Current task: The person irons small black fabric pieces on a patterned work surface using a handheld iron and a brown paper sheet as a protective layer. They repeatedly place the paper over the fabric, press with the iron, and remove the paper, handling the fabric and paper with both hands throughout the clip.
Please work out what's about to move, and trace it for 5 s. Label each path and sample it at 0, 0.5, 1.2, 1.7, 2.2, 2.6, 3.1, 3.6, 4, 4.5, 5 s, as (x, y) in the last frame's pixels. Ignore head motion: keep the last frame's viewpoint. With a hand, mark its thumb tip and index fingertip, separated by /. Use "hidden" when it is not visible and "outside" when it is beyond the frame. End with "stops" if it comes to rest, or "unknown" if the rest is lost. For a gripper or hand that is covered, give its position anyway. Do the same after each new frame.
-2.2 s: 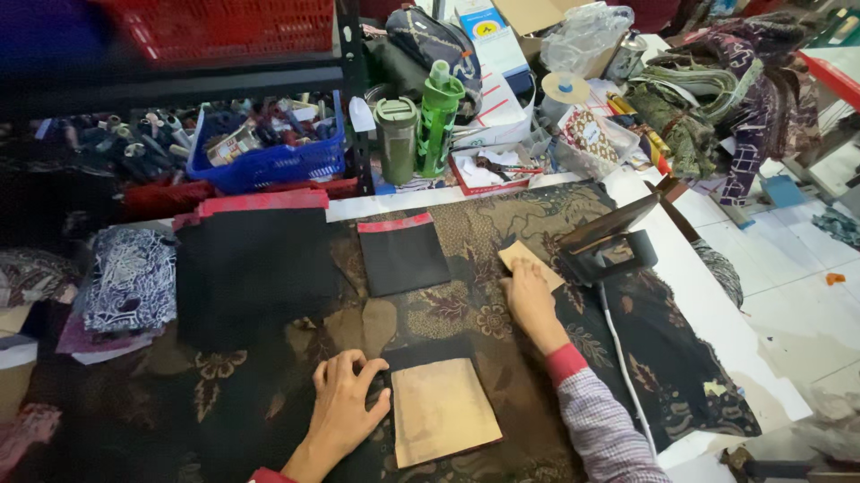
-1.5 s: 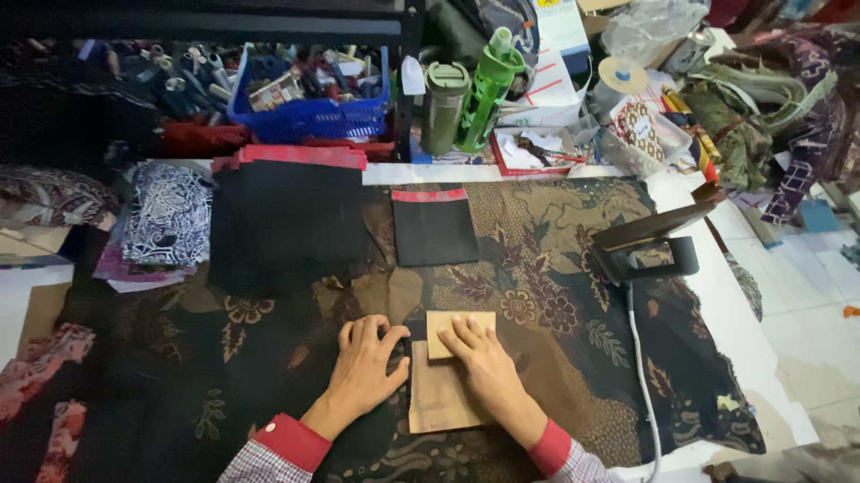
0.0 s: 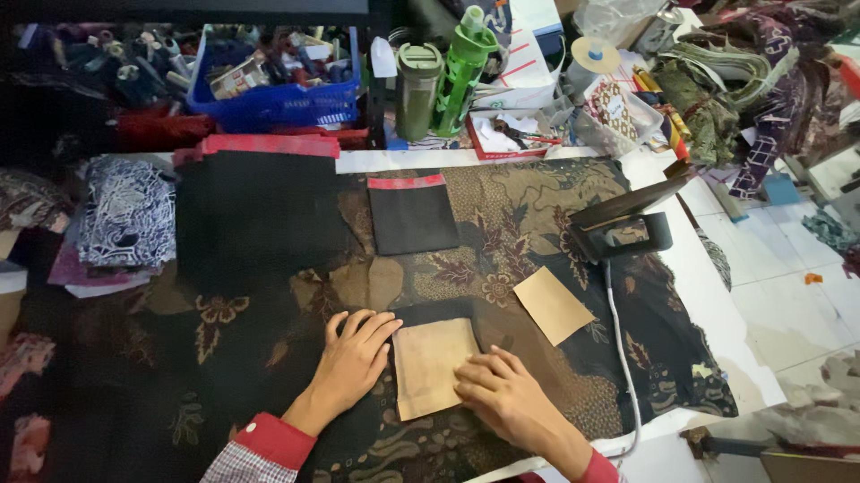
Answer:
large square brown paper sheet: (437, 366) (525, 287) (525, 261) stops
black fabric pocket piece with red trim: (433, 317) (444, 361) (439, 364) (434, 360) (457, 360) (411, 356) (415, 359) (411, 353) (416, 358) (410, 356) (405, 348)
handheld electric iron: (626, 221) (626, 221) (626, 221) (626, 221) (626, 221) (626, 221) (627, 222) (495, 363) (502, 375) (548, 366) (607, 198)
left hand: (386, 348)/(397, 322) (387, 356)/(392, 338) (398, 432)/(399, 414) (403, 418)/(403, 411) (414, 377)/(415, 341) (364, 330)/(356, 304) (361, 322)/(347, 304) (368, 320)/(356, 315) (369, 322)/(357, 314) (365, 328)/(349, 322) (360, 322)/(340, 316)
right hand: (464, 403)/(454, 385) (570, 331)/(568, 320) (491, 413)/(490, 394) (472, 430)/(484, 390) (517, 334)/(509, 303) (535, 268)/(556, 248) (632, 230)/(647, 224) (493, 348)/(516, 330) (486, 362)/(512, 349) (548, 353)/(553, 328) (609, 209)/(608, 205)

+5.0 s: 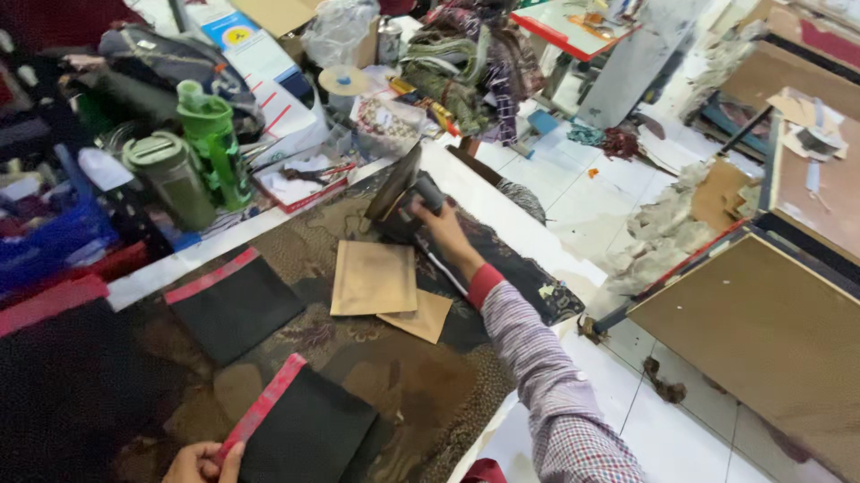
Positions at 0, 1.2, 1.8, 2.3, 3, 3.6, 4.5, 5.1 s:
black fabric pocket piece with red trim: (302, 429) (300, 438) (295, 429) (138, 464) (234, 479) (231, 482) (242, 479) outside
handheld electric iron: (404, 199) (383, 216) (383, 216) (383, 216) (383, 216) (400, 263) (394, 421) (391, 413)
left hand: (238, 436)/(211, 443) (223, 448)/(190, 425) (223, 437)/(202, 433) (211, 470)/(182, 445) (325, 462)/(318, 440) (324, 461)/(322, 440) (336, 452)/(324, 446) (328, 474)/(312, 468)
right hand: (414, 205)/(414, 201) (295, 353)/(290, 347) (305, 349)/(301, 344) (228, 373)/(206, 355) (421, 237)/(448, 204) (407, 261)/(420, 251) (393, 447)/(407, 413) (389, 436)/(403, 403)

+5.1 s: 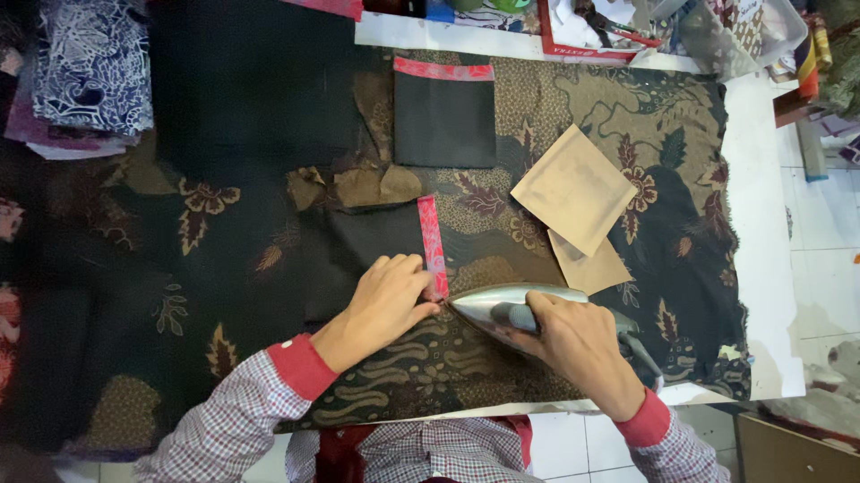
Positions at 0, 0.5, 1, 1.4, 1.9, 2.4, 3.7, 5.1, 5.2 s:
black fabric pocket piece with red trim: (367, 252) (368, 251) (366, 248) (366, 248) (367, 245) (369, 244) (365, 239) (438, 111) (461, 73)
handheld electric iron: (527, 318) (526, 318) (523, 324) (515, 327) (510, 322) (511, 319) (718, 142) stops
left hand: (437, 310)/(428, 295) (431, 305)/(417, 302) (430, 302)/(423, 294) (428, 303)/(423, 295) (425, 303)/(422, 296) (424, 301)/(419, 291) (421, 292)/(420, 284) (393, 69)/(389, 70) (399, 29)/(392, 29)
right hand: (506, 330)/(539, 318) (502, 332)/(534, 316) (505, 332)/(536, 317) (489, 340)/(525, 323) (484, 332)/(517, 316) (483, 330)/(519, 317) (695, 213)/(724, 217) (513, 93)/(513, 62) (550, 42)/(556, 4)

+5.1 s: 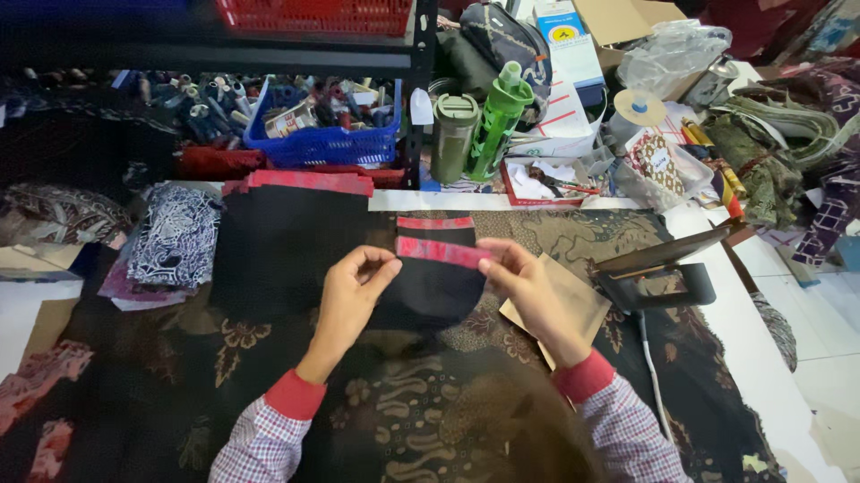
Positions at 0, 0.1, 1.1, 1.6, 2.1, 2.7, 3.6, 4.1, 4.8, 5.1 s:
black fabric pocket piece with red trim: (430, 284) (442, 261) (446, 270) (440, 264) (438, 259) stops
left hand: (396, 263)/(393, 263) (398, 241)/(393, 241) (407, 224)/(401, 229) (407, 226)/(397, 222) (406, 281)/(398, 261) (408, 283)/(400, 269) (408, 263)/(411, 256) (403, 282)/(407, 280) (424, 282)/(423, 255) (401, 260)/(401, 237)
right hand: (483, 266)/(480, 245) (499, 234)/(498, 212) (472, 217)/(474, 211) (480, 217)/(486, 208) (480, 289)/(480, 281) (474, 287)/(478, 280) (479, 269)/(478, 259) (484, 287)/(479, 281) (500, 280)/(492, 269) (502, 275)/(495, 265)

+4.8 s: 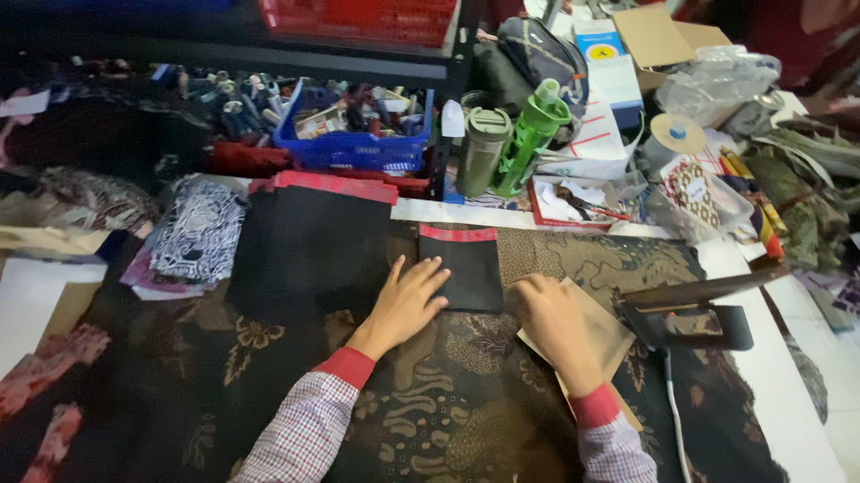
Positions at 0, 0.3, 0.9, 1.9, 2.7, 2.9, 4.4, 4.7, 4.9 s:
large square brown paper sheet: (591, 335) (591, 335) (591, 335) (583, 332) (465, 430) (458, 439) stops
black fabric pocket piece with red trim: (327, 237) (327, 237) (336, 228) (456, 393) (464, 377) (458, 378) stops
left hand: (441, 300)/(442, 271) (420, 276)/(421, 253) (320, 179)/(326, 166) (436, 375)/(444, 365) outside (411, 462)/(414, 411) (405, 368)/(401, 358) (421, 464)/(416, 382) outside/(417, 384)
right hand: (520, 304)/(513, 292) (523, 299)/(516, 289) (636, 294)/(636, 275) (595, 388)/(595, 371) outside/(501, 467) outside/(489, 473) (505, 367)/(508, 361) (508, 454)/(506, 416) (500, 481)/(500, 422)

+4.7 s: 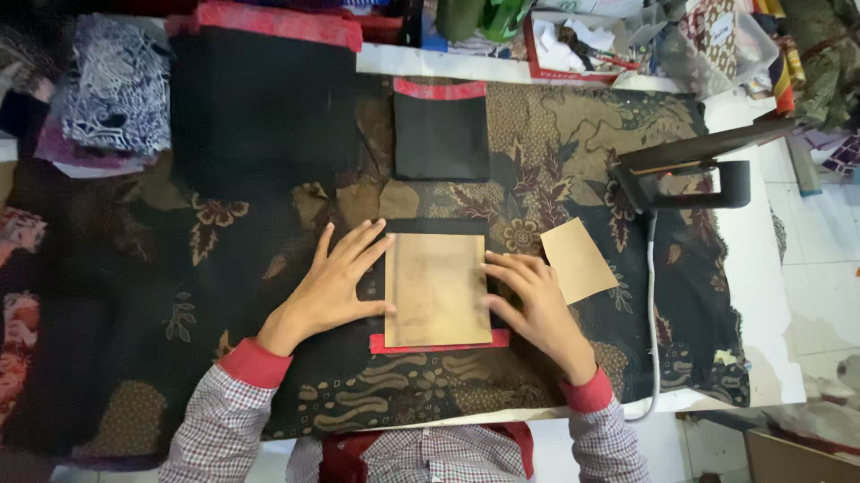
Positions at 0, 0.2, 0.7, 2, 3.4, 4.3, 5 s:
black fabric pocket piece with red trim: (435, 229) (435, 229) (435, 229) (435, 229) (435, 229) (435, 229) (451, 215)
left hand: (396, 310)/(390, 233) (398, 327)/(391, 235) (397, 331)/(387, 238) (400, 335)/(389, 242) (409, 343)/(416, 250) (410, 347)/(425, 254) (459, 325)/(490, 274)
right hand: (484, 300)/(485, 266) (474, 323)/(478, 271) (475, 327)/(477, 279) (475, 330)/(479, 283) (476, 327)/(479, 282) (477, 330)/(481, 282) (498, 327)/(522, 309)

